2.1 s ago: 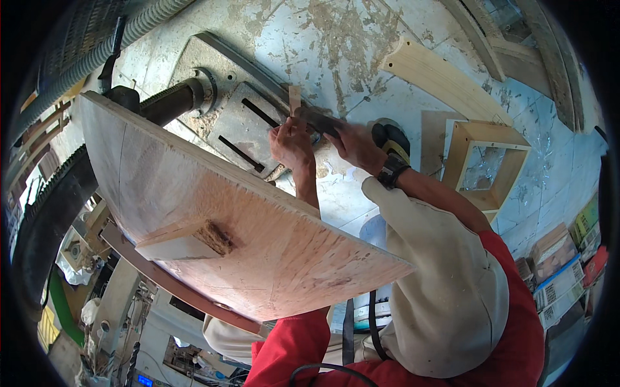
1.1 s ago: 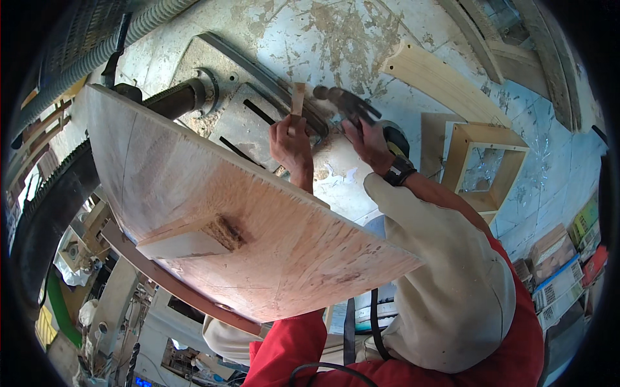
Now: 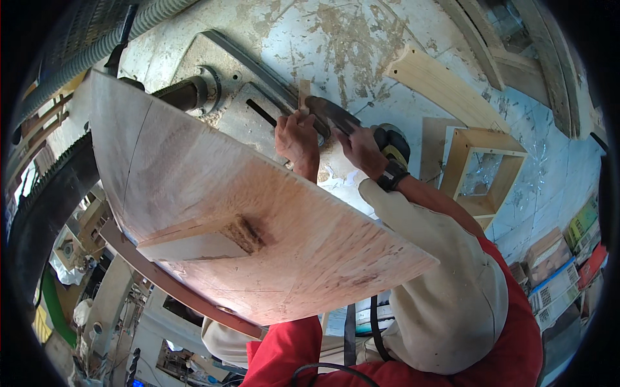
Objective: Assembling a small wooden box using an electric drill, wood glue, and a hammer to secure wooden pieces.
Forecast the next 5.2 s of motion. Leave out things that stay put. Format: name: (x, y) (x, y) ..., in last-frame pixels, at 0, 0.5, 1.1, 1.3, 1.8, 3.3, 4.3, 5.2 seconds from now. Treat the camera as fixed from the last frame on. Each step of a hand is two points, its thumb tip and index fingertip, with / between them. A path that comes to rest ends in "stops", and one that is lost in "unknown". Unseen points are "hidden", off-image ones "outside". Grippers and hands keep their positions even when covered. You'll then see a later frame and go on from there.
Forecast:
claw hammer: (336, 116) (337, 111) (533, 145) (585, 217) outside (118, 288) (115, 285) outside
thin flat wooden strip: (303, 97) (308, 95) (356, 212) (374, 284) (303, 312) (140, 207) (138, 199) (119, 241)
left hand: (310, 117)/(300, 116) (314, 113)/(304, 112) (348, 229)/(351, 219) (351, 297)/(358, 295) (308, 335)/(298, 314) (133, 224)/(137, 210) (138, 214)/(142, 205) (125, 255)/(126, 241)
right hand: (331, 132)/(337, 122) (336, 123)/(339, 114) (516, 160)/(514, 142) (562, 221)/(565, 202) (501, 383)/(503, 365) (132, 285)/(121, 267) (129, 282)/(118, 262) (422, 383)/(440, 385)

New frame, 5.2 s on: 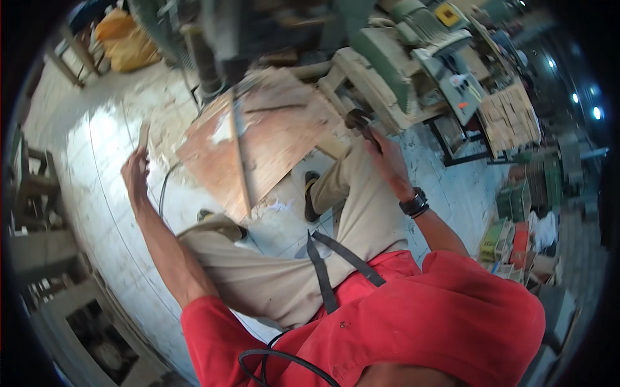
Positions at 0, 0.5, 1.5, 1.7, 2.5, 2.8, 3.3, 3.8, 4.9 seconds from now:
claw hammer: (364, 128) (405, 119) (411, 126) stops
thin flat wooden strip: (143, 138) (159, 206) (325, 163) (329, 133) (294, 127) stops
wooden box frame: hidden (412, 193) (412, 193) (412, 193) (412, 193) (390, 194) (400, 182) (446, 208) (403, 135)
left hand: (140, 147)/(142, 146) (158, 221)/(162, 220) (328, 178)/(319, 168) (329, 178)/(307, 162) (252, 182)/(252, 179) (267, 158)/(268, 145) (278, 149)/(277, 141) (202, 155)/(196, 155) (266, 133)/(267, 127)
right hand: (367, 142)/(368, 128) (404, 131)/(406, 120) (363, 149)/(353, 142) (319, 146)/(316, 131) (387, 195)/(395, 193) (379, 220)/(387, 221) (393, 216)/(395, 208) (449, 227)/(454, 220) (450, 112)/(451, 88)

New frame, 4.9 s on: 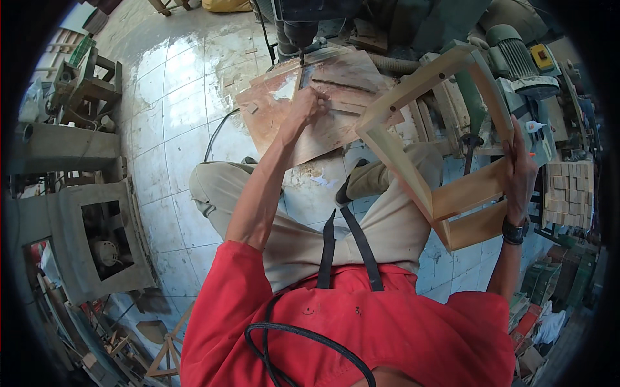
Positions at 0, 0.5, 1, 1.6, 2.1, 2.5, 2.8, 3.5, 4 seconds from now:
wooden box frame: (448, 145) (455, 153) (465, 158) (467, 163) (465, 162) (458, 159) (459, 148) (382, 102) (382, 88)
left hand: (324, 107)/(327, 101) (325, 102)/(319, 100) (334, 108)/(333, 103) (335, 114)/(331, 108) (327, 112)/(331, 104) (323, 123)/(328, 110) (324, 170)/(310, 179) (288, 136)/(285, 115) (301, 133)/(292, 117)
right hand: (509, 145)/(516, 118) (516, 161)/(528, 138) (520, 176)/(532, 154) (517, 174)/(530, 154) (522, 174)/(534, 155) (516, 168)/(529, 148) (514, 139)/(520, 115) (394, 61)/(383, 42) (385, 59)/(365, 40)

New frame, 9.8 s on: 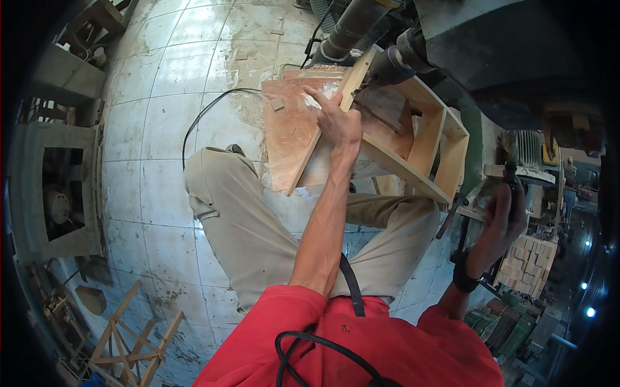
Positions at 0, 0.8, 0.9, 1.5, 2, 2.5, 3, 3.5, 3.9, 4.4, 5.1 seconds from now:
wooden box frame: (402, 124) (403, 129) (401, 128) (394, 117) (429, 134) (410, 128) stops
drill press feed lever with black grip: (511, 179) (438, 118) (433, 118) (453, 133) (412, 115) (352, 111) (357, 131) (369, 127) stops
left hand: (345, 111)/(300, 86) (347, 110)/(303, 82) (344, 111)/(296, 83) (356, 113)/(309, 81) (360, 150)/(372, 140) (356, 135)/(358, 126) (366, 137)/(383, 125) (353, 122)/(363, 128) (348, 133)/(357, 134) (357, 137)/(368, 141) (368, 161)/(361, 147)
right hand: (508, 185)/(507, 174) (435, 125)/(440, 124) (428, 123)/(436, 120) (439, 128)/(440, 131) (431, 143)/(444, 125) (425, 144)/(428, 124) (417, 159)/(421, 119) (422, 154)/(429, 122) (420, 153)/(424, 120) (421, 154)/(424, 122) (422, 151)/(429, 122)

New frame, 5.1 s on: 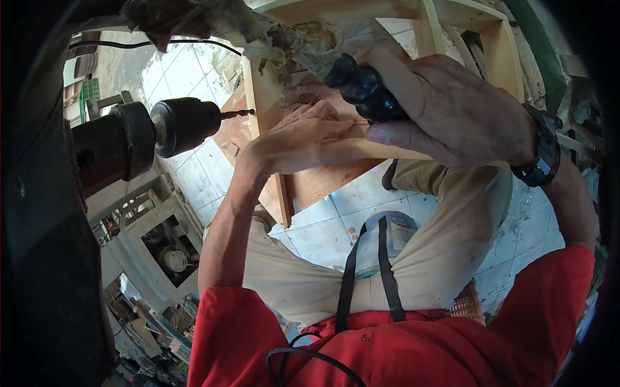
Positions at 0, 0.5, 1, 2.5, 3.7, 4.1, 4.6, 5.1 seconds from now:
claw hammer: (545, 129) (545, 129) (545, 129) (552, 128) (349, 99) (338, 94) (354, 96) (342, 104)
wooden box frame: (382, 77) (387, 73) (390, 71) (423, 70) (387, 76) (382, 78) (371, 77) (375, 80)
drill press feed lever with black grip: (358, 84) (353, 80) (353, 87) outside hidden hidden hidden hidden
left hand: (348, 158)/(347, 130) (324, 155)/(334, 124) (343, 156)/(350, 129) (343, 140)/(340, 107) (337, 156)/(348, 86) (344, 174)/(338, 79) (345, 176)/(321, 75) (342, 177)/(318, 73)
right hand: (375, 143)/(360, 74) (373, 129)/(373, 78) (372, 146)/(360, 76) (561, 148)/(570, 142) (394, 103)/(364, 76) (373, 77)/(347, 64) (376, 80)/(354, 73) (372, 86)/(347, 82)

